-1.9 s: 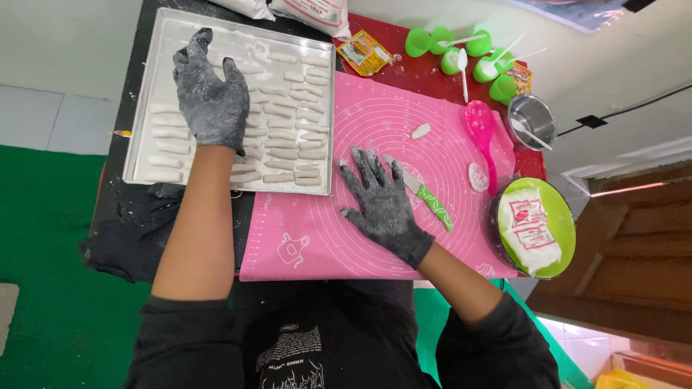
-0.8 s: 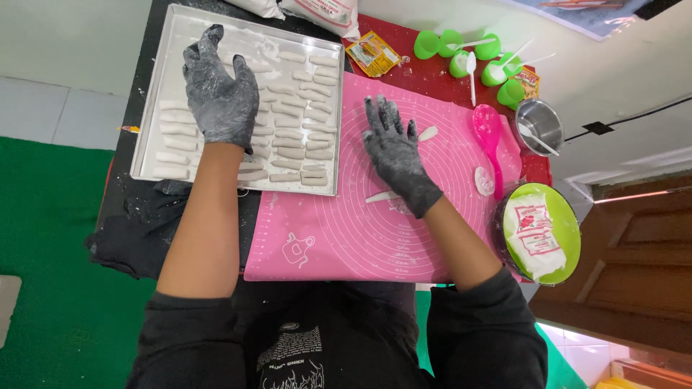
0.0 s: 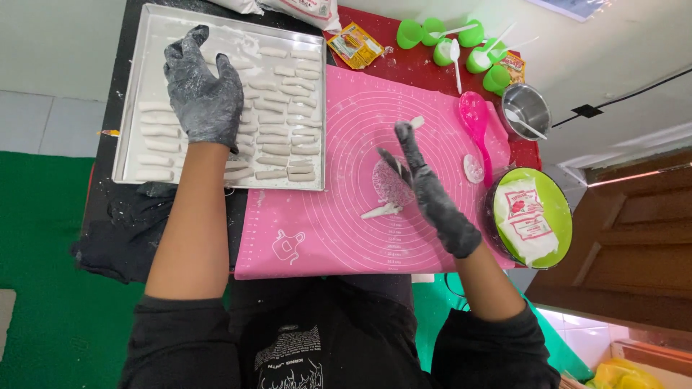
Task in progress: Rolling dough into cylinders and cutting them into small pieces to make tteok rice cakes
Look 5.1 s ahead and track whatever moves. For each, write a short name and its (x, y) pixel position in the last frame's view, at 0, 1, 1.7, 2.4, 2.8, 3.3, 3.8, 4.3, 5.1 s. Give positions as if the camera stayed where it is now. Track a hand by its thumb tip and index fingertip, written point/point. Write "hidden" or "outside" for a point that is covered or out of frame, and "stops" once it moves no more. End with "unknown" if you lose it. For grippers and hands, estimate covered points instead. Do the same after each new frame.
small piece of white dough: (379, 212) hidden hidden hidden hidden hidden (363, 198) (369, 229) (358, 202)
right hand: (401, 174)/(392, 134) (327, 161)/(328, 119) (344, 224)/(341, 177) (332, 187)/(331, 140) (346, 228)/(344, 181) (338, 178)/(332, 134) (336, 162)/(329, 123) (354, 232)/(348, 185) (329, 168)/(328, 125)

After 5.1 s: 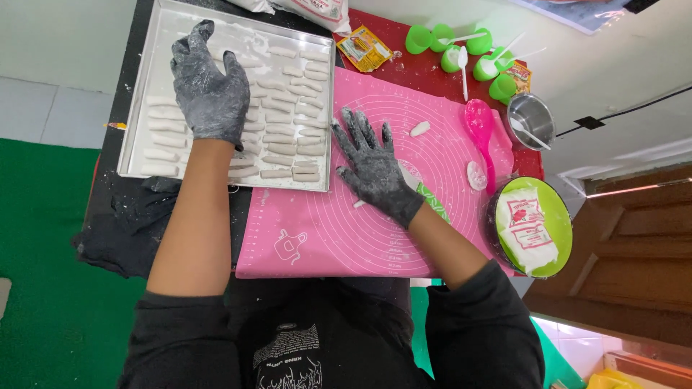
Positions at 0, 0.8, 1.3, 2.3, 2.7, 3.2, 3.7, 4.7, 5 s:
left hand: (226, 57)/(208, 28) (228, 59)/(212, 29) (228, 58)/(211, 28) (239, 60)/(224, 27) (246, 60)/(233, 28) (252, 64)/(238, 27) (256, 63)/(244, 29) (273, 70)/(261, 32) (277, 72)/(265, 34)
right hand: (334, 168)/(334, 125) (350, 226)/(349, 176) (372, 146)/(357, 99) (561, 222)/(567, 216) (421, 221)/(428, 204) (392, 202)/(396, 197) (389, 194)/(385, 180) (381, 211)/(382, 184) (387, 203)/(387, 182)

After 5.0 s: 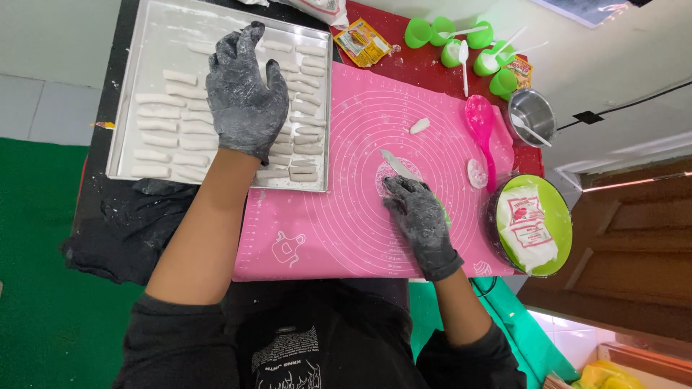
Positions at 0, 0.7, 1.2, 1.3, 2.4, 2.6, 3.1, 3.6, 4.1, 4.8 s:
small piece of white dough: hidden hidden hidden hidden (354, 159) (355, 165) (371, 159) (364, 161) (368, 165) (380, 154)
left hand: (271, 68)/(258, 28) (271, 69)/(258, 29) (280, 70)/(268, 28) (287, 71)/(277, 29) (342, 130)/(370, 129) (352, 136)/(361, 144) (365, 119)/(401, 129) (349, 120)/(387, 123) (334, 113)/(380, 110) (331, 110)/(370, 111)
right hand: (387, 201)/(386, 180) (404, 189)/(399, 180) (395, 215)/(390, 203) (392, 217)/(388, 209) (395, 166)/(395, 147) (394, 159)/(389, 146) (381, 165)/(389, 149) (384, 161)/(386, 148) (371, 180)/(370, 149) (375, 161)/(375, 152)

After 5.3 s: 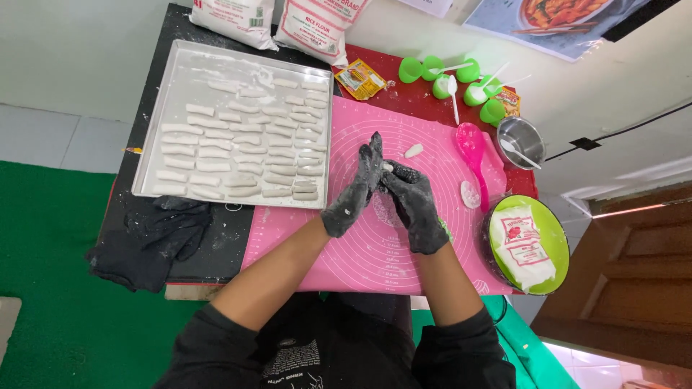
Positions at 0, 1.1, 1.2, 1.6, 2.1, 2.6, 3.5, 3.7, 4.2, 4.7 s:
small piece of white dough: (387, 168) (384, 173) (384, 173) (386, 172) (389, 171) (385, 165) (384, 160) (384, 155) (393, 164) (409, 158)
left hand: (362, 175)/(381, 148) (388, 162)/(392, 163) (388, 161)/(392, 163) (386, 175)/(390, 163) (388, 173)/(389, 167) (385, 174)/(384, 154) (384, 157)/(389, 151) (365, 145)/(377, 144) (379, 151)/(387, 161) (380, 154)/(388, 161)
right hand: (373, 168)/(377, 157) (385, 176)/(385, 164) (385, 176)/(385, 164) (376, 181)/(386, 156) (384, 175)/(389, 157) (388, 173)/(398, 144) (394, 166)/(403, 145) (387, 170)/(401, 148) (389, 168)/(398, 154) (413, 151)/(410, 148)

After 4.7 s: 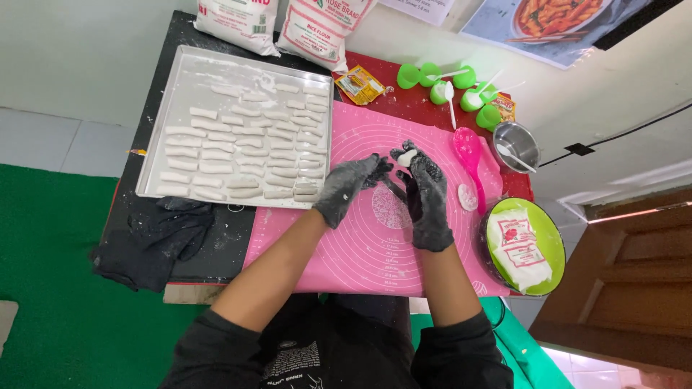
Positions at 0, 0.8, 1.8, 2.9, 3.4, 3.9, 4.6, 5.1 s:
small piece of white dough: (407, 158) (387, 176) hidden (381, 171) stops
white plastic spoon: (515, 158) (515, 158) (515, 158) (513, 159) (515, 154) (521, 148) (422, 165) (406, 169)
left hand: (378, 155)/(385, 162) (377, 174)/(384, 171) (389, 172)/(387, 169) (380, 163)/(390, 167) (381, 165)/(391, 161) (372, 157)/(388, 159) stops
right hand: (410, 150)/(407, 149) (373, 181)/(380, 161) (384, 173)/(389, 158) (524, 156)/(528, 154) (524, 159)/(529, 158) (533, 156)/(538, 153) (443, 179)/(442, 168) (429, 184)/(427, 175)

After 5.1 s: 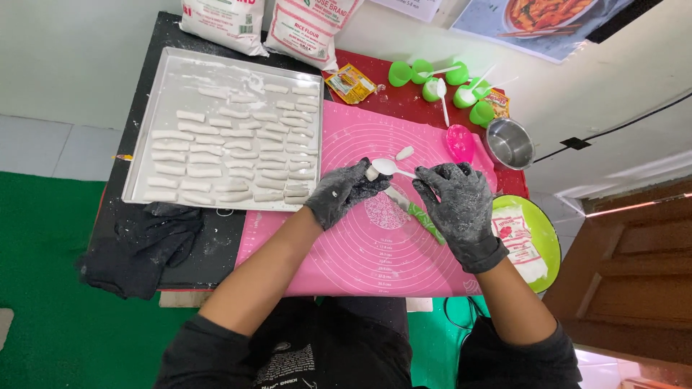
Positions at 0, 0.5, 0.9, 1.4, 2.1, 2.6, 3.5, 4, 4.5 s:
small piece of white dough: (372, 173) (372, 173) (372, 173) (373, 173) (374, 174) (373, 172) (367, 177) (377, 166) (389, 158)
white plastic spoon: (397, 171) (396, 170) (396, 171) (397, 171) (397, 170) (420, 160) (508, 152) stops
left hand: (364, 157)/(377, 165) (367, 156)/(380, 166) (368, 156)/(381, 166) (368, 157)/(381, 165) (369, 156)/(383, 165) (366, 156)/(381, 162) (367, 159)/(383, 162) (365, 142)/(369, 154) (349, 142)/(369, 145)
right hand: (421, 185)/(418, 176) (420, 186)/(419, 176) (420, 189)/(417, 177) (421, 187)/(417, 175) (417, 186)/(417, 173) (439, 173)/(439, 165) (511, 141)/(523, 135) (368, 172)/(372, 155) (388, 155)/(384, 157)

